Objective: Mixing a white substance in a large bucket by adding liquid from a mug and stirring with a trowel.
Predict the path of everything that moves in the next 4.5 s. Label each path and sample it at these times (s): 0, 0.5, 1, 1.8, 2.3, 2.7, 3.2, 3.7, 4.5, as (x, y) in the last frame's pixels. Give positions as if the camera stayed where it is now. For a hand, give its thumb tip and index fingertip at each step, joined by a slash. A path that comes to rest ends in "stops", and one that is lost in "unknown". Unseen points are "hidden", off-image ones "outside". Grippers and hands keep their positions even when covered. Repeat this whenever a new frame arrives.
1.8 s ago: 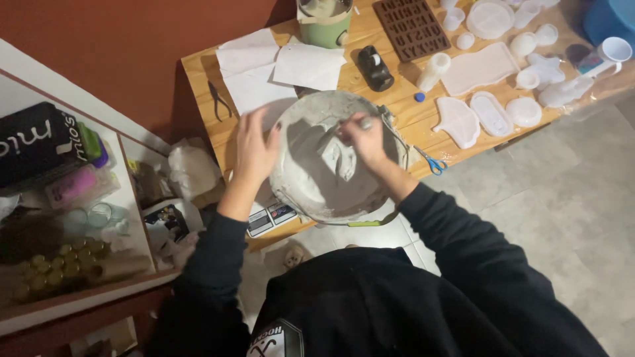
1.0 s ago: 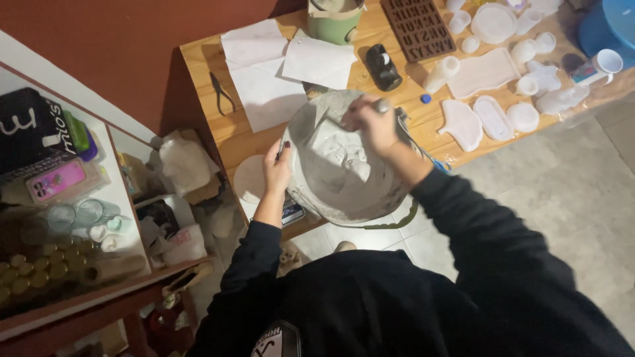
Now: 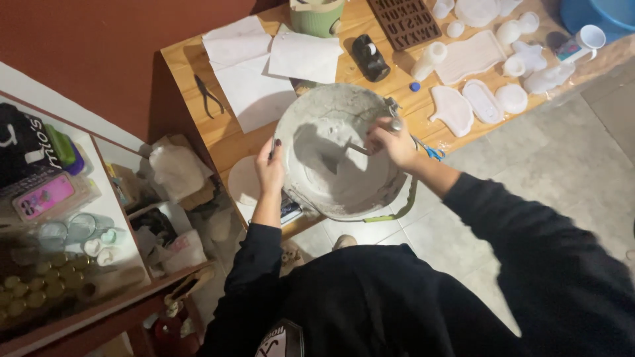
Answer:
trowel with wooden handle: (367, 146) (340, 142) (350, 118) (319, 154) (336, 141) (365, 148) (319, 132) (320, 142) (354, 134)
right hand: (373, 129)/(371, 133) (338, 130)/(336, 133) (353, 108)/(352, 111) (318, 174)/(311, 164) (326, 140)/(329, 139) (372, 121)/(370, 130) (318, 117)/(319, 120) (316, 153)/(313, 145) (353, 120)/(350, 126)

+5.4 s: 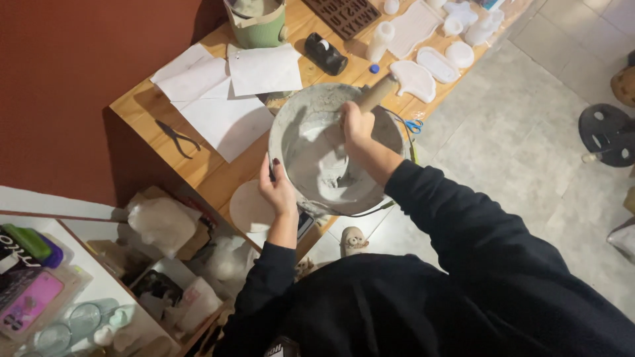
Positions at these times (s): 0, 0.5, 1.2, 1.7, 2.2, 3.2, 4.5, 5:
trowel with wooden handle: (349, 124) (335, 156) (332, 137) (357, 111) (352, 145) (343, 120) (354, 138) (339, 152)
right hand: (346, 106)/(345, 113) (333, 165)/(338, 159) (323, 127)/(330, 127) (349, 100)/(350, 106) (336, 137)/(338, 144) (336, 122)/(339, 118) (342, 123)/(345, 133) (329, 152)/(336, 150)

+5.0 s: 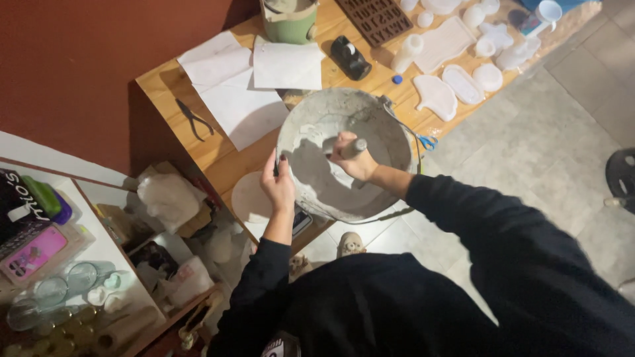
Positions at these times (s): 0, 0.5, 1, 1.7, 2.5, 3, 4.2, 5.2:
large grey mixing bucket: (346, 155) (347, 158) (347, 160) (351, 163) (348, 164) (348, 164) (349, 166) (351, 169)
trowel with wooden handle: (342, 159) (334, 147) (335, 135) (340, 117) (314, 140) (327, 132) (361, 151) (323, 123)
right hand: (333, 157)/(340, 157) (327, 143)/(329, 147) (332, 138)/(331, 135) (323, 115)/(330, 120) (304, 128)/(306, 133) (313, 131)/(319, 139) (347, 130)/(348, 135) (309, 96)/(311, 99)

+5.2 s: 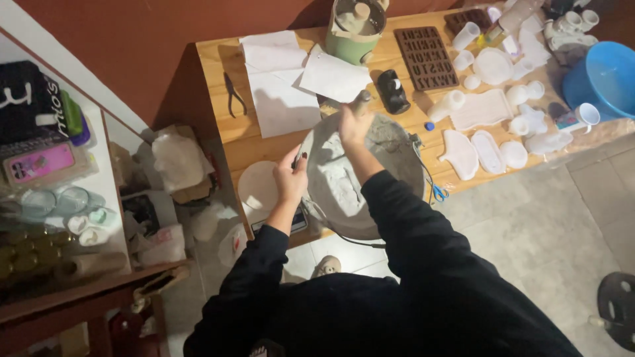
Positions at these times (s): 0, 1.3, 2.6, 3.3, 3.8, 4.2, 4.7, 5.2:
large grey mixing bucket: (362, 177) (362, 174) (366, 170) (354, 170) (351, 168) (357, 165) (357, 165) (354, 169)
trowel with wooden handle: (348, 129) (333, 164) (323, 109) (388, 174) (368, 124) (378, 158) (386, 136) (359, 115)
right hand: (343, 101)/(344, 104) (327, 153)/(328, 155) (311, 105)/(314, 107) (396, 142)/(395, 148) (364, 102)/(368, 109) (378, 129)/(378, 136) (383, 120)/(382, 125) (358, 88)/(360, 96)

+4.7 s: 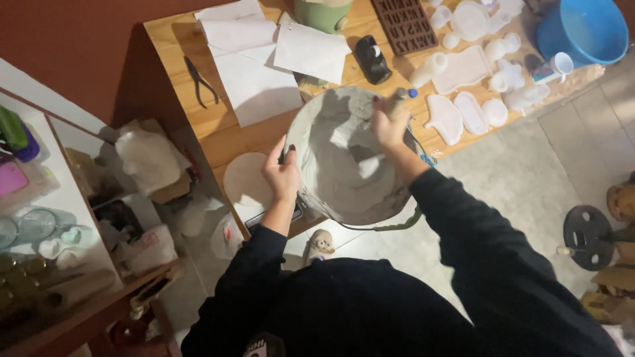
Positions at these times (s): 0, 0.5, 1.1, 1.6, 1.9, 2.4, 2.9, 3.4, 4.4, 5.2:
large grey mixing bucket: (353, 157) (351, 162) (355, 160) (355, 160) (356, 156) (354, 159) (355, 169) (366, 156) (374, 141) (364, 154)
trowel with wooden handle: (380, 124) (350, 104) (354, 108) (364, 123) (355, 141) (343, 148) (354, 134) (374, 146) (361, 133) (353, 121)
left hand: (292, 151)/(285, 139) (293, 152)/(287, 139) (295, 152)/(289, 139) (295, 150)/(290, 138) (295, 149)/(289, 137) (295, 151)/(288, 138) (295, 154)/(289, 142) (381, 143)/(376, 108) (376, 124)/(371, 126) (373, 106)/(369, 108)
right hand: (376, 107)/(375, 112) (348, 75)/(350, 84) (349, 83)/(349, 88) (354, 107)/(358, 110) (341, 124)/(342, 132) (329, 134)/(335, 140) (346, 111)/(350, 121) (379, 152)/(381, 130) (423, 140)/(429, 121) (417, 148)/(424, 130)

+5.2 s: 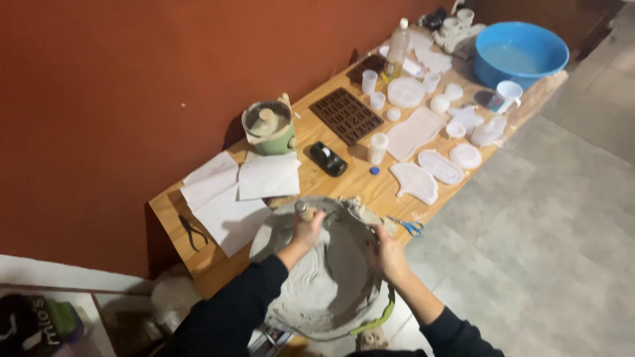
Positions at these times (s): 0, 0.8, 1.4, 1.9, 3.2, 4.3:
trowel with wooden handle: (309, 233) (327, 238) (325, 248) (300, 265) (305, 248) (300, 258)
left hand: (323, 213)/(320, 217) (344, 224)/(338, 231) (341, 238)/(331, 241) (314, 251)/(312, 256) (323, 227)/(319, 232) (317, 240)/(314, 245)

